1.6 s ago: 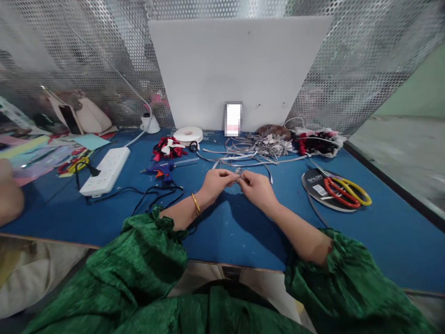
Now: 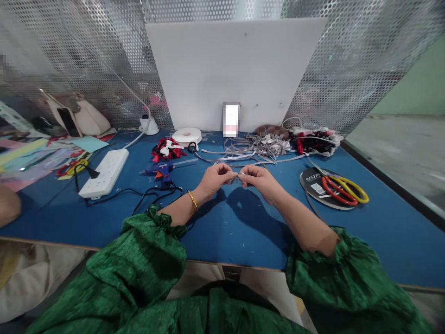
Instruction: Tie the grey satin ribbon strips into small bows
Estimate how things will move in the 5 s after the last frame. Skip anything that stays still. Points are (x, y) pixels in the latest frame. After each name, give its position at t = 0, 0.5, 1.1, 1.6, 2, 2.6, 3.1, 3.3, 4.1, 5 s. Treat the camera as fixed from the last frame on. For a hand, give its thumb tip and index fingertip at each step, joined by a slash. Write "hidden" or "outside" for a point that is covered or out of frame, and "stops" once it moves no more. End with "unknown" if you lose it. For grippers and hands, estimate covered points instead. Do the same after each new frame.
left hand: (240, 174)/(232, 175) (238, 170)/(230, 179) (237, 168)/(226, 178) (239, 172)/(228, 182) (238, 172)/(232, 178) (236, 169)/(231, 177) (234, 166)/(229, 176) (232, 166)/(228, 176) (240, 174)/(237, 176) (237, 172)/(236, 173)
right hand: (238, 176)/(243, 178) (239, 170)/(247, 182) (239, 170)/(248, 182) (238, 171)/(248, 184) (239, 170)/(251, 182) (239, 171)/(243, 181) (245, 164)/(247, 172) (243, 167)/(245, 171) (241, 170)/(244, 174) (242, 172)/(243, 172)

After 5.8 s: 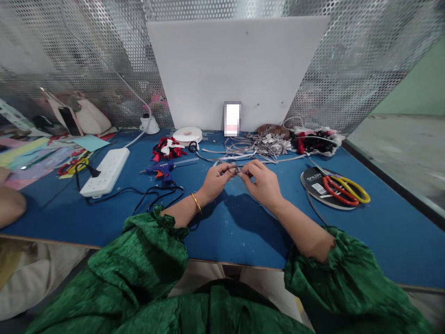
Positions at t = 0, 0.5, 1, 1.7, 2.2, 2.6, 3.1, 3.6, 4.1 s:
left hand: (237, 169)/(237, 176) (239, 174)/(237, 181) (241, 178)/(242, 182) (238, 170)/(239, 177) (233, 171)/(234, 170) (234, 173)/(234, 171) (238, 178)/(236, 175) (242, 176)/(236, 181) (240, 171)/(234, 176)

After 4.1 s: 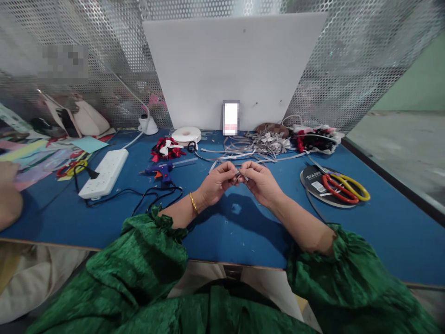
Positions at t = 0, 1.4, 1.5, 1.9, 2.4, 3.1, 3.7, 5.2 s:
right hand: (240, 171)/(244, 172) (242, 168)/(249, 176) (242, 168)/(249, 178) (243, 166)/(250, 176) (237, 173)/(241, 182) (236, 173)/(242, 180) (243, 166)/(244, 167) (241, 170)/(244, 175)

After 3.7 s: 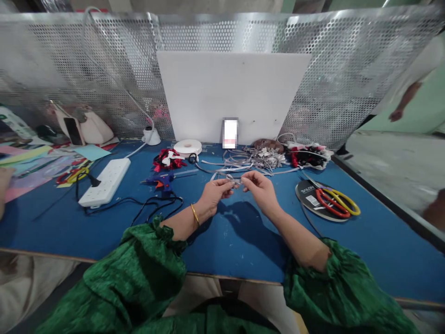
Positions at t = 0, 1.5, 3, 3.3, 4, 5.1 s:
grey satin ribbon bow: (237, 183) (238, 186) (238, 193) (237, 190) (235, 194) (242, 192)
left hand: (237, 183)/(236, 185) (238, 185)/(238, 187) (241, 187)/(237, 193) (240, 184)/(235, 194) (240, 187)/(232, 193) (243, 191)/(232, 198)
right hand: (242, 179)/(243, 180) (240, 182)/(243, 187) (239, 183)/(247, 192) (240, 183)/(244, 191) (235, 189)/(242, 195) (240, 187)/(251, 191)

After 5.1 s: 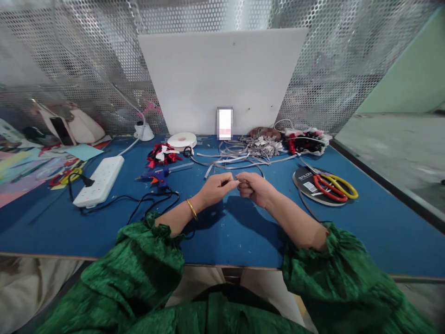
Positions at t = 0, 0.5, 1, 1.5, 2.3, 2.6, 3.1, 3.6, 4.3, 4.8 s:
grey satin ribbon bow: (238, 183) (240, 183) (232, 177) (233, 176) (233, 174) (234, 172) (232, 173) (232, 174) (233, 178) (234, 173)
left hand: (238, 182)/(228, 189) (237, 186)/(231, 193) (230, 169)/(225, 182) (231, 171)/(226, 181) (231, 171)/(229, 175) (232, 172)/(228, 175) (227, 166)/(228, 174) (234, 176)/(232, 179) (237, 184)/(235, 186) (234, 177)/(232, 180)
right hand: (236, 178)/(247, 181) (237, 180)/(248, 181) (234, 170)/(241, 182) (236, 171)/(248, 180) (237, 171)/(247, 180) (240, 167)/(241, 172) (238, 169)/(241, 175) (234, 173)/(234, 173) (232, 176)/(234, 183) (244, 159)/(239, 169)

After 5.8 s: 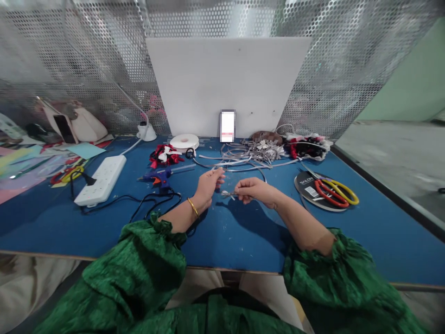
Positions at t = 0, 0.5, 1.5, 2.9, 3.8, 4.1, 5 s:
grey satin ribbon strip: (250, 169) (250, 169) (250, 169) (240, 180) (235, 181) (229, 171) (232, 183)
left hand: (224, 168)/(225, 174) (228, 176)/(229, 177) (232, 185)/(234, 186) (236, 176)/(244, 188) (236, 179)/(235, 187) (226, 174)/(224, 182) (239, 191)/(232, 193)
right hand: (233, 189)/(237, 192) (233, 190)/(234, 191) (240, 180)/(236, 175) (252, 171)/(243, 168) (239, 180)/(234, 182) (254, 164)/(244, 164) (239, 181)/(228, 175)

